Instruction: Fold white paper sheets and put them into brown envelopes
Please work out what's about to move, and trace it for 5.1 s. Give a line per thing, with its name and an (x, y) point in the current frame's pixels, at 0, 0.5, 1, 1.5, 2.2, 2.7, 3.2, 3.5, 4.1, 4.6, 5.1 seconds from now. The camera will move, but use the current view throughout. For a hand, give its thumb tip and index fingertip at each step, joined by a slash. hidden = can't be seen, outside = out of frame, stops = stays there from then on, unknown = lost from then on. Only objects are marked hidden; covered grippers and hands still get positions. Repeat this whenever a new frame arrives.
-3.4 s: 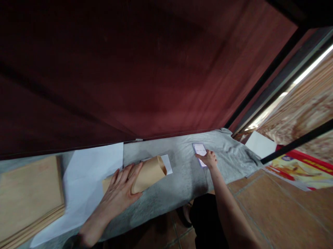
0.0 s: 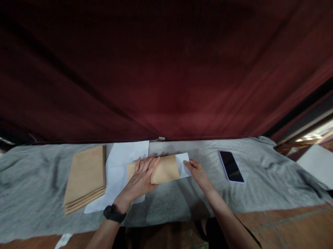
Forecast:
brown envelope: (156, 170) (161, 171) (160, 167) (171, 152) (164, 158) (172, 162) (177, 169) (177, 170) (176, 167) stops
left hand: (155, 181)/(158, 158) (158, 182)/(164, 160) (158, 178)/(164, 159) (163, 166)/(159, 163) (167, 166)/(165, 161) (174, 174)/(171, 167) (168, 173)/(166, 162) (183, 161)/(183, 151) (183, 184)/(183, 170) (177, 198)/(180, 183) (173, 192)/(178, 187)
right hand: (184, 162)/(184, 168) (179, 169)/(176, 171) (180, 167)/(181, 158) (188, 161)/(187, 161) (182, 166)/(179, 168) (188, 166)/(186, 168) (186, 178)/(187, 183) (186, 177)/(186, 181) unknown

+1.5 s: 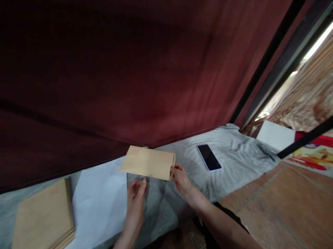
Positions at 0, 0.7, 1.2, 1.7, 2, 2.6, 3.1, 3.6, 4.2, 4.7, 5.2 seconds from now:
brown envelope: (149, 163) (143, 171) (152, 172) (160, 177) (161, 178) (159, 175) (159, 177) (158, 176) (158, 175) (159, 176) (158, 178)
left hand: (144, 180)/(139, 178) (148, 178)/(145, 173) (156, 185)/(153, 178) (151, 184)/(148, 174) (165, 167)/(163, 157) (169, 191)/(167, 176) (165, 208)/(165, 191) (158, 204)/(163, 196) (156, 202)/(161, 196) (153, 203)/(160, 197) (172, 216)/(168, 197)
right hand: (167, 166)/(168, 166) (162, 173)/(160, 176) (169, 171)/(168, 174) (171, 183)/(172, 188) (170, 182)/(172, 187) unknown

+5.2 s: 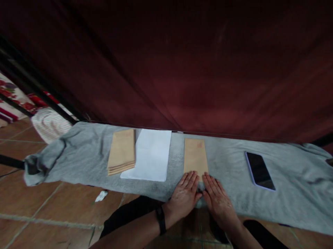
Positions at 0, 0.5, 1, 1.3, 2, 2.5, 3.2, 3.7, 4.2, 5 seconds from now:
brown envelope: (196, 158) (195, 157) (195, 158) (195, 158) (196, 158) (195, 157) (208, 148) (193, 153) (193, 157) (193, 159)
left hand: (200, 195)/(200, 179) (197, 197)/(199, 177) (198, 201)/(191, 176) (197, 204)/(195, 179) (188, 190)/(191, 177) (185, 176)/(188, 169) (191, 163)/(191, 160) (194, 172)/(191, 165) (189, 173)/(186, 167) (205, 155)/(205, 147)
right hand: (204, 192)/(203, 177) (196, 197)/(197, 179) (198, 199)/(200, 179) (203, 197)/(205, 178) (199, 194)/(197, 179) (200, 184)/(196, 179) (215, 165)/(211, 170) (201, 173)/(197, 177) (196, 179)/(194, 166) (192, 181)/(194, 168)

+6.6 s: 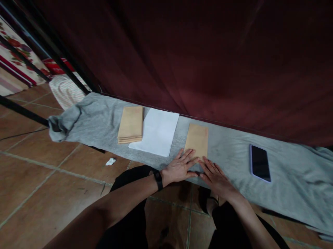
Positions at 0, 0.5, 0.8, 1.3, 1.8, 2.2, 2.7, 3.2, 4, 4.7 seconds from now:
brown envelope: (197, 142) (197, 142) (197, 142) (196, 142) (197, 141) (197, 140) (197, 141) (197, 140) (200, 132) (202, 133)
left hand: (197, 176)/(200, 160) (197, 179)/(201, 163) (197, 181)/(202, 163) (198, 180)/(201, 162) (197, 170)/(197, 162) (195, 165)/(198, 162) (195, 163)/(197, 163) (194, 158)/(198, 156) (195, 146)/(195, 145) (197, 149)/(195, 147)
right hand: (201, 176)/(199, 163) (203, 178)/(201, 165) (204, 178)/(201, 165) (202, 175)/(198, 162) (205, 168)/(198, 162) (204, 162)/(199, 164) (206, 154)/(205, 153) (206, 152)/(206, 151) (204, 152)/(202, 147) (207, 151)/(206, 152)

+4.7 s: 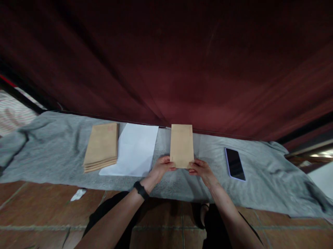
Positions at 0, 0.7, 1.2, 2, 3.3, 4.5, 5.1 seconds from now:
brown envelope: (182, 146) (184, 151) (183, 152) (189, 152) (208, 155) (211, 156) (211, 156)
white paper sheet: (136, 149) (136, 149) (136, 149) (136, 149) (133, 150) (171, 151) (173, 166)
left hand: (178, 164)/(176, 161) (179, 167)/(172, 162) (179, 168)/(172, 163) (185, 166)/(180, 162) (153, 164)/(149, 152) (169, 176)/(174, 177) (184, 202)/(187, 194)
right hand: (189, 164)/(189, 164) (179, 160)/(177, 151) (181, 143)/(181, 136) (198, 166)/(197, 166) (208, 167)/(208, 162) (188, 153)/(189, 151) (191, 153)/(191, 151)

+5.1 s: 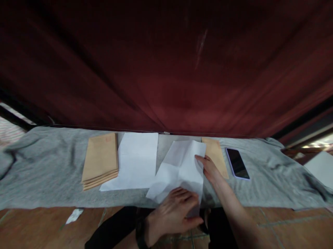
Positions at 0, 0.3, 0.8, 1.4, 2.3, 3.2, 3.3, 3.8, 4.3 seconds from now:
white paper sheet: (180, 173) (177, 172) (179, 171) (178, 169) (181, 170) (179, 170) (179, 169) (194, 158) (178, 177)
left hand: (195, 210)/(196, 200) (165, 165)/(162, 155) (163, 165)/(161, 153) (159, 164)/(164, 154) (175, 182)/(172, 168) (167, 157)/(163, 151) (168, 156)/(165, 152) (162, 154)/(162, 154) (157, 170)/(164, 171)
right hand: (195, 157)/(194, 155) (190, 153)/(188, 150) (183, 158)/(184, 147) (183, 167)/(182, 156) (190, 180)/(190, 167) (194, 160)/(194, 158) (193, 158)/(192, 160) (215, 150)/(213, 149) (204, 171)/(198, 167)

